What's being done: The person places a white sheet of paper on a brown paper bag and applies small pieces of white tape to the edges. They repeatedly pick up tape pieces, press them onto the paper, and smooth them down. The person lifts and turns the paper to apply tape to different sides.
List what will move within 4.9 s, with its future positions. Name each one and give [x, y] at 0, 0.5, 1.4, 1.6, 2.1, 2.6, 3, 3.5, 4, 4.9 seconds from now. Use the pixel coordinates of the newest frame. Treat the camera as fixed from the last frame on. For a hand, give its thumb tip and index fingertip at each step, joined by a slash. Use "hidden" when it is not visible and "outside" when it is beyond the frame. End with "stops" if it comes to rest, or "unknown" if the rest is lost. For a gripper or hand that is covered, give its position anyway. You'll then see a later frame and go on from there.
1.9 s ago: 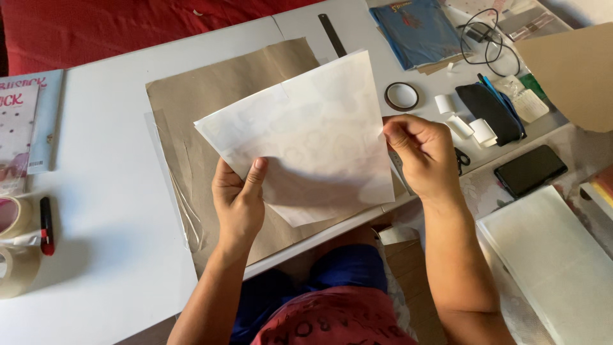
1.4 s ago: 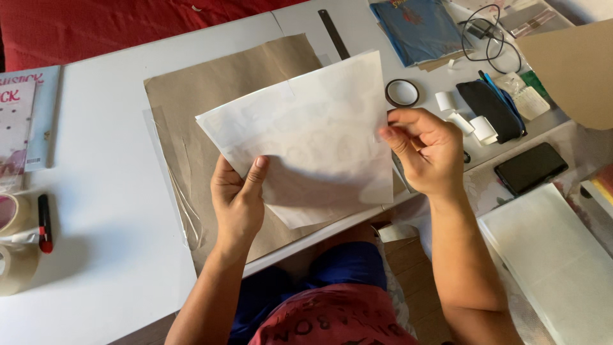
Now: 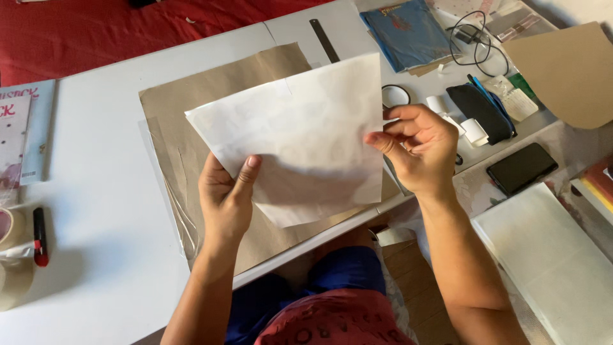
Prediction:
white paper sheet with faint print: [299, 140] [305, 96] [279, 111] [274, 117] [259, 187] [262, 182] stops
small white tape strip: hidden hidden hidden hidden hidden hidden [371, 135] [342, 186] [343, 178] [315, 177]
left hand: [256, 154]/[250, 148] [237, 113]/[242, 114] [218, 115]/[228, 117] [213, 121]/[222, 121] [210, 173]/[210, 172] [223, 178]/[192, 167] [311, 182]/[302, 157] [338, 193]/[336, 192] [336, 197]/[341, 198] [314, 187]/[322, 189]
right hand: [367, 133]/[384, 111] [376, 115]/[384, 95] [369, 152]/[371, 136] [367, 167]/[365, 145] [415, 155]/[417, 144] [411, 133]/[411, 134] [380, 144]/[378, 143] [352, 180]/[356, 173] [352, 190]/[345, 178] [325, 192]/[319, 181]

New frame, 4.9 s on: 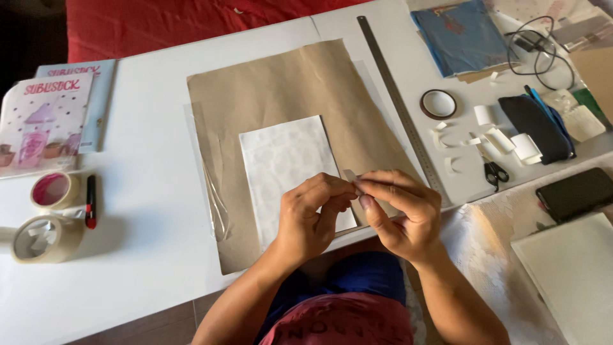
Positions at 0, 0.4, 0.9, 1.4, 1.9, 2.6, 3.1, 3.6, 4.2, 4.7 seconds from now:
white paper sheet with faint print: [294, 176] [294, 176] [294, 176] [294, 176] [294, 176] [294, 176] [300, 179] [300, 168] [290, 144] [307, 151]
small white tape strip: [352, 179] [330, 179] [337, 180] [370, 166] [377, 172] [372, 235] [379, 235] [379, 238] [361, 167] [372, 161]
tape backing strip: hidden hidden [305, 192] [40, 235] hidden hidden hidden hidden hidden hidden
left hand: [350, 190]/[358, 192] [333, 187]/[345, 188] [279, 205]/[284, 205] [19, 247]/[33, 238] [130, 211]/[132, 205] [277, 192]/[259, 162] [269, 170]/[240, 154] [275, 166]/[270, 156] [260, 172]/[258, 167] [277, 167]/[274, 165]
right hand: [361, 196]/[356, 184] [347, 193]/[338, 181] [354, 171]/[342, 168] [375, 152]/[372, 155] [382, 165]/[377, 164] [371, 222]/[366, 225] [381, 224]/[369, 221] [380, 227]/[366, 224] [371, 155]/[367, 152] [376, 160]/[371, 151]

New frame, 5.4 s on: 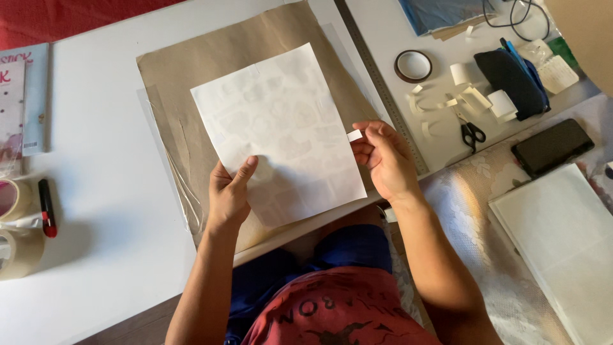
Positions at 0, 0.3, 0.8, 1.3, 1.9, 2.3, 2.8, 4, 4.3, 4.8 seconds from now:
white paper sheet with faint print: [282, 136] [287, 137] [287, 136] [286, 135] [286, 137] [289, 138] [292, 130] [288, 112] [282, 105] [277, 107]
small white tape strip: [354, 135] [361, 139] [362, 140] [370, 140] [362, 150] [362, 156] [367, 150] hidden hidden hidden
left hand: [254, 151]/[251, 151] [258, 155]/[256, 154] [260, 158]/[258, 159] [264, 163]/[262, 161] [268, 169]/[268, 166] [271, 173]/[270, 169] [270, 166]/[269, 160] [264, 115]/[259, 117] [242, 98]/[242, 100] [215, 111]/[216, 106]
right hand: [369, 130]/[356, 126] [347, 152]/[354, 131] [356, 147]/[365, 137] [386, 127]/[374, 135] [366, 149]/[369, 136] [357, 160]/[366, 147] [363, 154]/[371, 133] [367, 144]/[378, 110] [379, 135]/[385, 125] [400, 129]/[397, 123]

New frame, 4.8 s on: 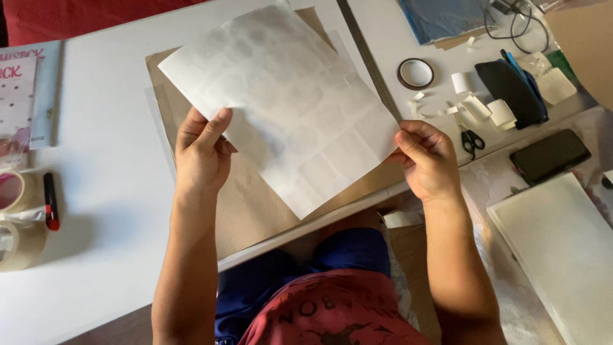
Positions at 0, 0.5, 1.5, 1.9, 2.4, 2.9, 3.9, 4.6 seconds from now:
white paper sheet with faint print: [283, 107] [273, 123] [265, 159] [272, 156] stops
small white tape strip: hidden hidden hidden [423, 104] [362, 143] [355, 144] [360, 176] [377, 148]
left hand: [222, 111]/[223, 105] [209, 123]/[211, 117] [226, 146]/[197, 138] [246, 153]/[211, 132] [359, 158]/[357, 143] [347, 157]/[350, 160] [355, 177]/[361, 184] [40, 211]/[47, 198]
right hand: [402, 134]/[399, 128] [384, 160]/[375, 148] [425, 125]/[424, 110] [420, 108]/[421, 103] [373, 136]/[369, 130] [427, 123]/[432, 120] [365, 181]/[359, 166] [387, 132]/[383, 132]

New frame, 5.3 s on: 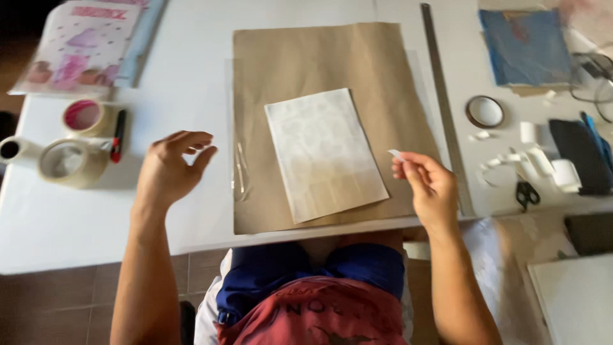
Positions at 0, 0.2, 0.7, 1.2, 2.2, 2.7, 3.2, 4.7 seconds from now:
white paper sheet with faint print: [324, 155] [324, 155] [327, 154] [326, 154] [345, 176] [358, 174] [363, 174] [368, 180]
small white tape strip: [396, 154] [400, 164] [404, 165] [409, 167] [462, 160] [460, 163] [459, 165] [462, 182]
left hand: [202, 148]/[209, 138] [283, 137]/[278, 110] [321, 127]/[301, 98] [317, 118]/[300, 97] [283, 167]/[287, 150] [291, 162]/[293, 144] [302, 162]/[304, 148] [312, 171]/[313, 157]
right hand: [407, 163]/[404, 155] [398, 175]/[402, 161] [379, 208]/[392, 171] [394, 192]/[413, 165] [475, 156]/[478, 153] [467, 168]/[458, 159] [468, 172]/[459, 161] [460, 181]/[459, 176]

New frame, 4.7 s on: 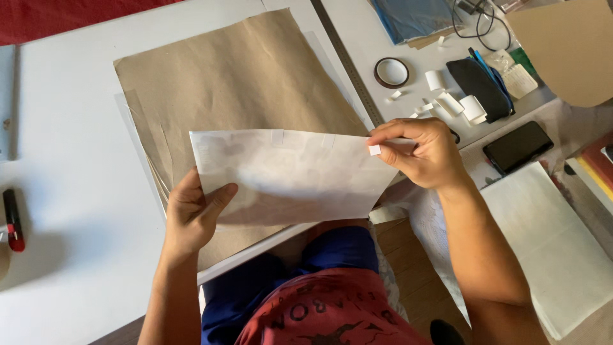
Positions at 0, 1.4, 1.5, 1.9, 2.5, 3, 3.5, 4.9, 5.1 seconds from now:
white paper sheet with faint print: [292, 176] [301, 156] [302, 152] [306, 119] [332, 106] [346, 104] [346, 107] [333, 124] [337, 144]
small white tape strip: [374, 149] [363, 106] [362, 103] [357, 52] [380, 37] [402, 21] [411, 31] hidden hidden
left hand: [235, 186]/[231, 172] [223, 166]/[218, 147] [224, 165]/[220, 146] [221, 144]/[225, 128] [228, 129]/[232, 149] [232, 127]/[238, 137] [237, 135]/[244, 142] [235, 134]/[239, 138] [242, 139]/[244, 140]
right hand: [373, 150]/[370, 145] [408, 107]/[405, 97] [409, 100]/[405, 93] [399, 95]/[402, 93] [431, 68]/[435, 63] [463, 69]/[467, 64] [462, 85]/[466, 82] [420, 132]/[426, 124] [431, 127]/[433, 133]

